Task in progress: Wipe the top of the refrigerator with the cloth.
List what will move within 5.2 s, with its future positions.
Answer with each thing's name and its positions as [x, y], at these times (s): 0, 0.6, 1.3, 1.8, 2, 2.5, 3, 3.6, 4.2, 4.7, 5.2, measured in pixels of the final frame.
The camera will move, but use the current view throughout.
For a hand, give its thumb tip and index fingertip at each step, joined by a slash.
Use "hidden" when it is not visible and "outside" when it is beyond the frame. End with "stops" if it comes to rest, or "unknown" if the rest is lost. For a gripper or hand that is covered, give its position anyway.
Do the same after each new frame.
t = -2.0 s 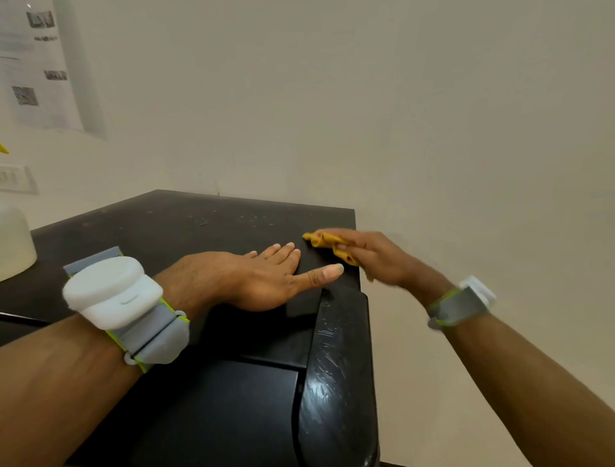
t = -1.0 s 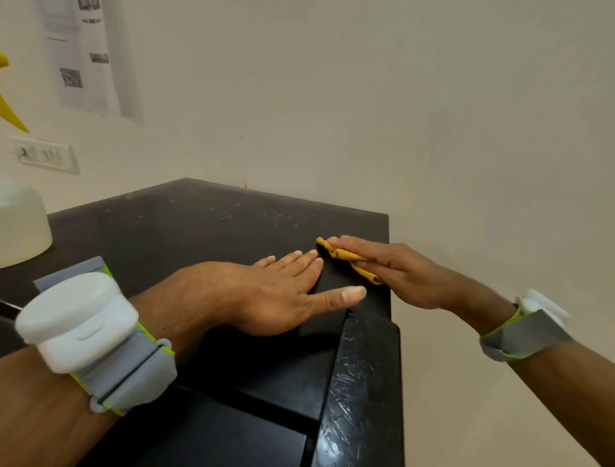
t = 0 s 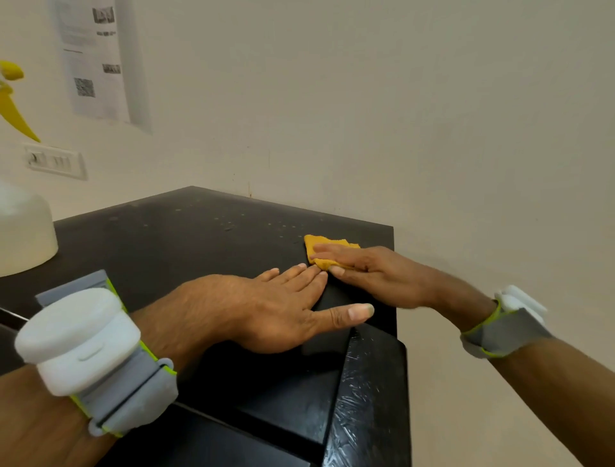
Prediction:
yellow cloth: [327, 247] [318, 245] [289, 217] [347, 217] [362, 222] [374, 246] [352, 273] [316, 232] [289, 239] [246, 236] [234, 206]
left hand: [362, 314]/[330, 273] [362, 313]/[328, 271] [364, 306]/[332, 271] [361, 308]/[345, 272] [374, 313]/[350, 279] [382, 319]/[344, 277] [367, 298]/[336, 263] [344, 283]/[350, 252] [308, 285]/[292, 257] [260, 282]/[258, 252] [257, 275]/[260, 251]
right hand: [334, 271]/[313, 254] [333, 270]/[307, 256] [302, 229]/[290, 223] [345, 220]/[346, 217] [358, 225]/[362, 222] [372, 252]/[366, 245] [353, 308]/[324, 286] [330, 256]/[311, 244] [299, 250]/[281, 236] [261, 243]/[247, 231] [243, 229]/[235, 223]

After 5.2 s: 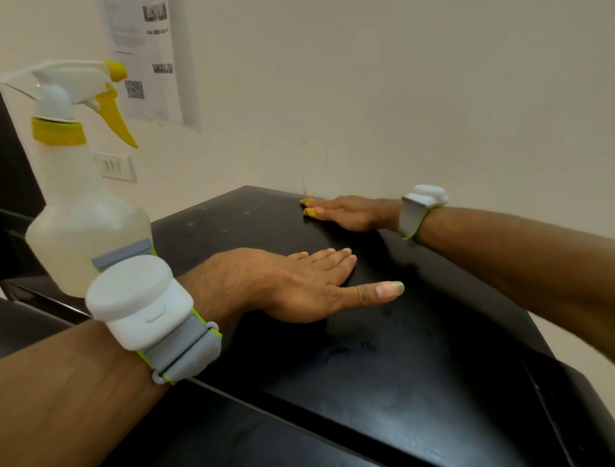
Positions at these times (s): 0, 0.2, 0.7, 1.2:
yellow cloth: [309, 209] [277, 235] [307, 210] [322, 212]
left hand: [393, 294]/[357, 259] [393, 290]/[358, 260] [382, 290]/[358, 259] [351, 262]/[316, 241]
right hand: [322, 234]/[307, 227] [298, 240]/[279, 230] [318, 214]/[315, 202] [330, 218]/[320, 211]

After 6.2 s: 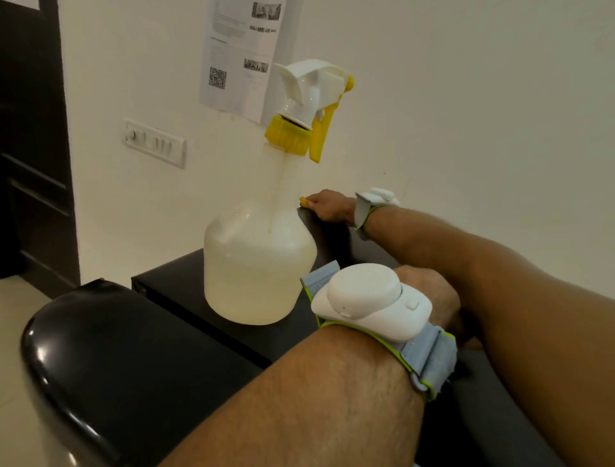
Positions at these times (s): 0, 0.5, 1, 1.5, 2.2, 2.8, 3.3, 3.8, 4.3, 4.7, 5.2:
yellow cloth: hidden hidden [446, 301] [463, 357] [523, 344] [548, 358] [592, 410] [523, 408] outside [524, 397] outside

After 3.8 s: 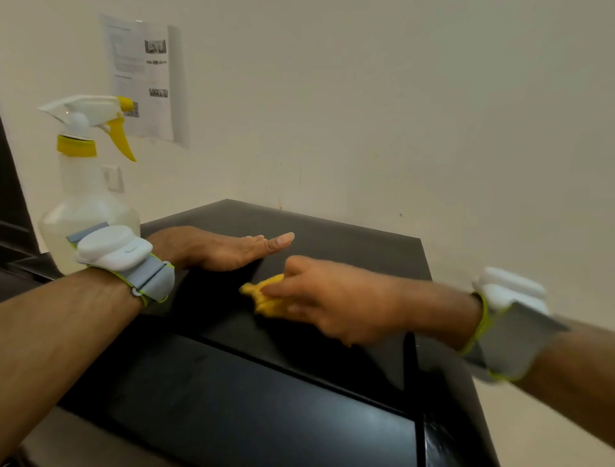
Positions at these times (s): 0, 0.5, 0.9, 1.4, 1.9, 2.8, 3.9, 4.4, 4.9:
yellow cloth: [266, 296] [254, 322] [270, 290] [217, 321] [214, 294] [208, 293] [274, 252] [238, 238] [166, 243]
white spray bottle with yellow trigger: [86, 193] [86, 193] [86, 193] [86, 193] [86, 193] [86, 193] outside outside outside
left hand: [293, 236]/[274, 236] [288, 236]/[272, 245] [287, 230]/[262, 251] [285, 233]/[260, 262] [217, 247]/[225, 274] [77, 183]/[68, 166] [1, 179]/[56, 152] outside/[3, 203] outside/[13, 233]
right hand: [286, 307]/[267, 299] [315, 329]/[264, 321] [308, 306]/[265, 296] [262, 327]/[210, 327] [245, 304]/[213, 298] [226, 307]/[209, 301] [256, 243]/[275, 255] [250, 237]/[252, 246] [160, 242]/[152, 240]

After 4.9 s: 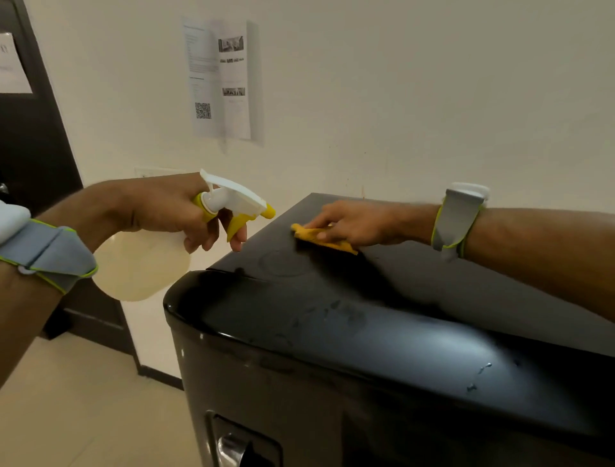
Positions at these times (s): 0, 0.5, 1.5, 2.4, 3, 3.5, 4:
yellow cloth: [321, 239] [301, 278] [250, 238] [253, 231] [221, 260] [297, 275] [341, 239]
white spray bottle with yellow trigger: [168, 239] [142, 254] [141, 248] [152, 234] [147, 223] [182, 220] [202, 219]
left hand: [209, 250]/[229, 239] [183, 252]/[206, 233] [192, 255]/[213, 232] [181, 238]/[203, 233] [171, 230]/[202, 232] [207, 231]/[233, 220] [229, 228]/[256, 231]
right hand: [319, 238]/[303, 237] [331, 280]/[295, 279] [268, 236]/[246, 238] [282, 220]/[264, 221] [258, 258]/[228, 257] [328, 276]/[299, 284] [361, 258]/[336, 250]

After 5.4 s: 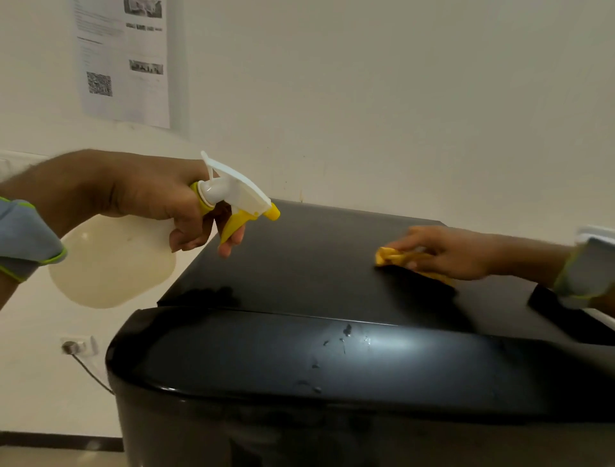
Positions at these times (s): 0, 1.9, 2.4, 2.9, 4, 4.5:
yellow cloth: [404, 260] [192, 268] [422, 314] [546, 292] [418, 358] [285, 362]
white spray bottle with yellow trigger: [144, 236] [87, 246] [117, 225] [292, 439] hidden hidden
left hand: [201, 246]/[239, 245] [145, 253]/[170, 230] [207, 244]/[240, 218] [424, 411]/[466, 347] outside outside
right hand: [391, 265]/[363, 256] [220, 258]/[189, 259] [476, 316]/[466, 344] [590, 287]/[528, 292] [468, 429]/[424, 383] [311, 426]/[289, 391]

